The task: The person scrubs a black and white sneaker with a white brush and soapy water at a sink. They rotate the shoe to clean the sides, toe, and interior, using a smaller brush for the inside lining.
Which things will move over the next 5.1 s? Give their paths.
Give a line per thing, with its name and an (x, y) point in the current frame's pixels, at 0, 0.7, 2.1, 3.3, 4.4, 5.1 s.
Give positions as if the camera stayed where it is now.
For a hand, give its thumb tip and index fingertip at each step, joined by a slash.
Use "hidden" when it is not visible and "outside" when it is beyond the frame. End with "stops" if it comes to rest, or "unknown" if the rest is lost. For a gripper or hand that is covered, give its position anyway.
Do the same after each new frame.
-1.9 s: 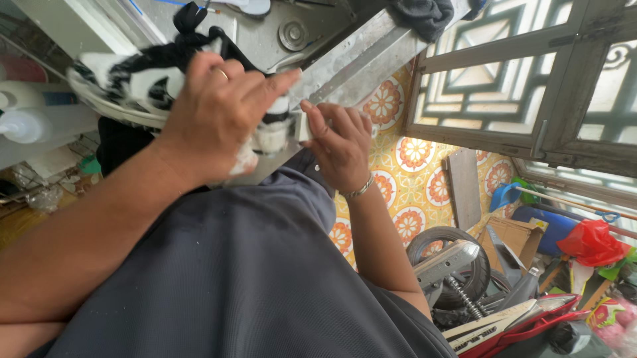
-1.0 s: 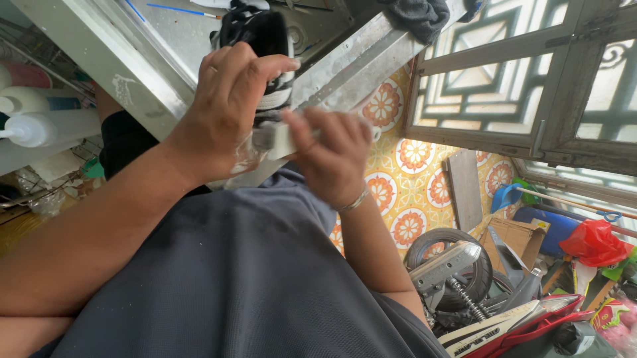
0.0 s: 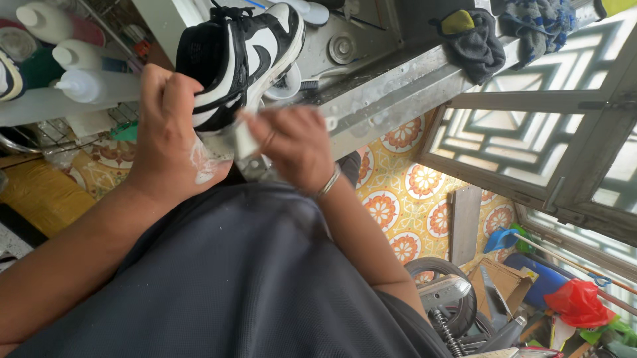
black and white sneaker: (239, 65) (244, 104) (259, 117) (263, 118) (253, 120) (255, 114)
white rectangular scrub brush: (267, 133) (303, 103) (322, 114) (324, 108) (298, 132) (305, 119)
left hand: (239, 139)/(198, 95) (232, 180)/(204, 122) (237, 183)/(218, 143) (238, 176)/(223, 155) (215, 180)/(202, 144) (237, 181)/(213, 135)
right hand: (256, 138)/(237, 109) (298, 117)/(303, 78) (318, 122)/(321, 90) (320, 118)/(327, 85) (300, 152)/(294, 125) (312, 134)/(301, 99)

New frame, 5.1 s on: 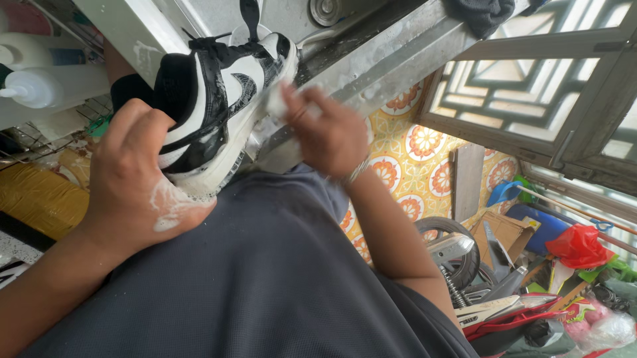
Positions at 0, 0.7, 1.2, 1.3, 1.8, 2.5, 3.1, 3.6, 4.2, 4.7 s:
black and white sneaker: (225, 104) (222, 100) (219, 98) (219, 98) (218, 100) (223, 103) (187, 76) (184, 90) (195, 108) (200, 111)
white rectangular scrub brush: (285, 102) (266, 123) (265, 121) (263, 124) (255, 139) (327, 94) (311, 90) (343, 101) (330, 128) (346, 113)
left hand: (215, 181)/(179, 134) (223, 181)/(182, 132) (220, 186)/(174, 127) (215, 176)/(176, 124) (209, 185)/(168, 124) (209, 184)/(174, 129) (121, 128)/(155, 58) (287, 137)/(300, 97) (297, 113)/(295, 106) (296, 120)/(303, 106)
right hand: (295, 118)/(276, 81) (271, 136)/(252, 106) (268, 136)/(254, 106) (271, 139)/(255, 110) (262, 155)/(251, 129) (318, 97)/(312, 75) (307, 109)/(316, 69) (333, 115)/(340, 78) (314, 140)/(318, 113) (333, 127)/(334, 93)

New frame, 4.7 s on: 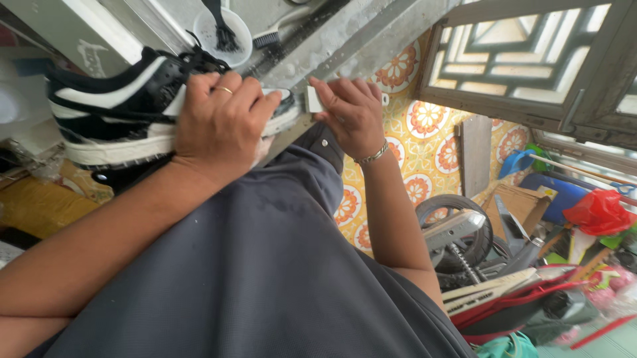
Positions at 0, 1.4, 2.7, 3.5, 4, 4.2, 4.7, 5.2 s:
black and white sneaker: (161, 109) (154, 102) (229, 60) (220, 59) (223, 61) (236, 63) (146, 79) (127, 82)
white rectangular scrub brush: (323, 98) (309, 116) (326, 108) (292, 130) (298, 102) (307, 99) (254, 95) (272, 95)
left hand: (268, 110)/(274, 95) (270, 118)/(272, 92) (261, 138)/(266, 100) (256, 132)/(256, 111) (261, 129)/(262, 123) (235, 129)/(225, 93) (221, 118)/(198, 116) (208, 94)/(202, 100)
right hand: (311, 114)/(308, 78) (297, 133)/(291, 99) (303, 119)/(304, 76) (284, 145)/(280, 116) (278, 116)/(284, 78) (277, 128)/(290, 76) (258, 143)/(242, 85) (282, 112)/(281, 74)

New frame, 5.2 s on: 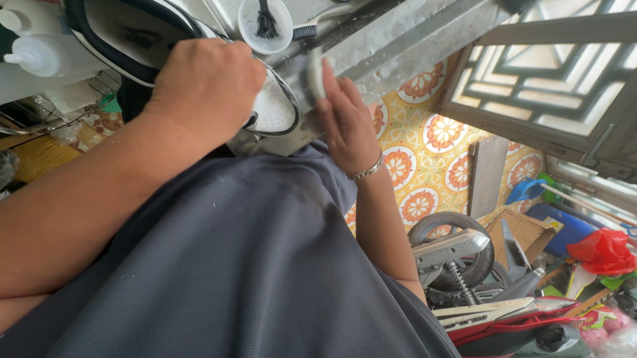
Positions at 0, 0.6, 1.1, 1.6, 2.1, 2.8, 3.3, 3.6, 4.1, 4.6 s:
black and white sneaker: (174, 50) (171, 53) (167, 59) (165, 57) (180, 66) (208, 55) (201, 60) (201, 67) (196, 70) (214, 75)
white rectangular scrub brush: (317, 82) (287, 89) (284, 85) (294, 88) hidden hidden outside stops
pale blue-white oval brush: hidden hidden hidden hidden outside outside outside (274, 14) (251, 17) outside
left hand: (249, 74)/(241, 79) (244, 78)/(241, 75) (253, 73)/(240, 68) (251, 74)/(244, 71) (199, 87)/(125, 38) (181, 79)/(138, 59) (179, 77)/(139, 56) (170, 105)/(129, 80) (160, 99)/(161, 77) (207, 85)/(192, 95)
right hand: (318, 101)/(323, 63) (292, 109)/(290, 69) (289, 105)/(290, 73) (311, 104)/(297, 89) (329, 11)/outside outside outside (298, 28)/(288, 9) (273, 19)/(276, 20) (344, 30)/outside

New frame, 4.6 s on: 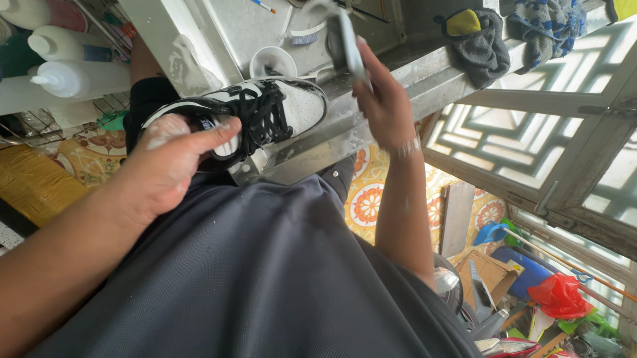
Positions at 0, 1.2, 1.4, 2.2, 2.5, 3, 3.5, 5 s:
black and white sneaker: (237, 117) (253, 118) (254, 114) (260, 116) (256, 121) (262, 125) (259, 125) (278, 133)
pale blue-white oval brush: (347, 45) (321, 123) (302, 126) (336, 110) (330, 115) (367, 112) (356, 122) (324, 119)
left hand: (231, 126)/(214, 132) (266, 124)/(283, 113) (264, 119)/(281, 110) (254, 121)/(273, 115) (275, 142)/(288, 140) (282, 151)/(294, 138) (280, 151)/(292, 142) (290, 155)/(302, 147)
right hand: (352, 88)/(360, 47) (319, 137)/(333, 127) (313, 138)/(326, 127) (332, 124)/(347, 115) (333, 127)/(349, 116) (350, 127)/(365, 118) (346, 142)/(361, 131) (322, 137)/(340, 124)

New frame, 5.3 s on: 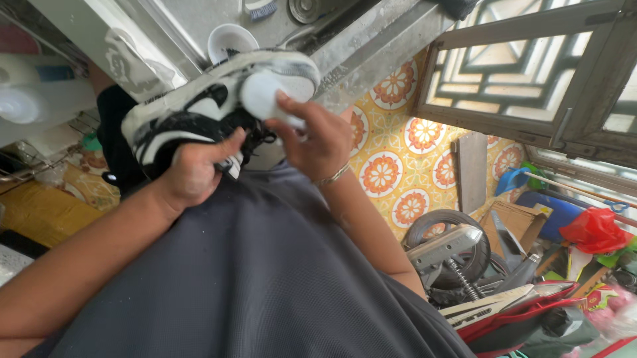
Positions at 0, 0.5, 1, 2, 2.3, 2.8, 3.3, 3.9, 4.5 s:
black and white sneaker: (214, 111) (214, 105) (220, 98) (218, 112) (219, 111) (219, 112) (217, 115) (144, 77) (141, 81)
pale blue-white oval brush: (267, 98) (318, 87) (296, 97) (327, 46) (327, 46) (325, 46) (325, 47) (280, 16) hidden
left hand: (233, 134)/(249, 126) (216, 129)/(228, 118) (190, 114)/(215, 104) (223, 123)/(246, 112) (221, 126)/(247, 115) (230, 129)/(247, 121) (229, 139)/(246, 130) (178, 117)/(180, 101) (135, 103)/(177, 88)
right hand: (285, 120)/(299, 106) (308, 103)/(323, 90) (294, 117)/(310, 101) (297, 63)/(327, 33) (279, 85)/(327, 34) (280, 88)/(324, 34) (277, 93)/(322, 39) (290, 51)/(294, 15) (217, 56)/(213, 45)

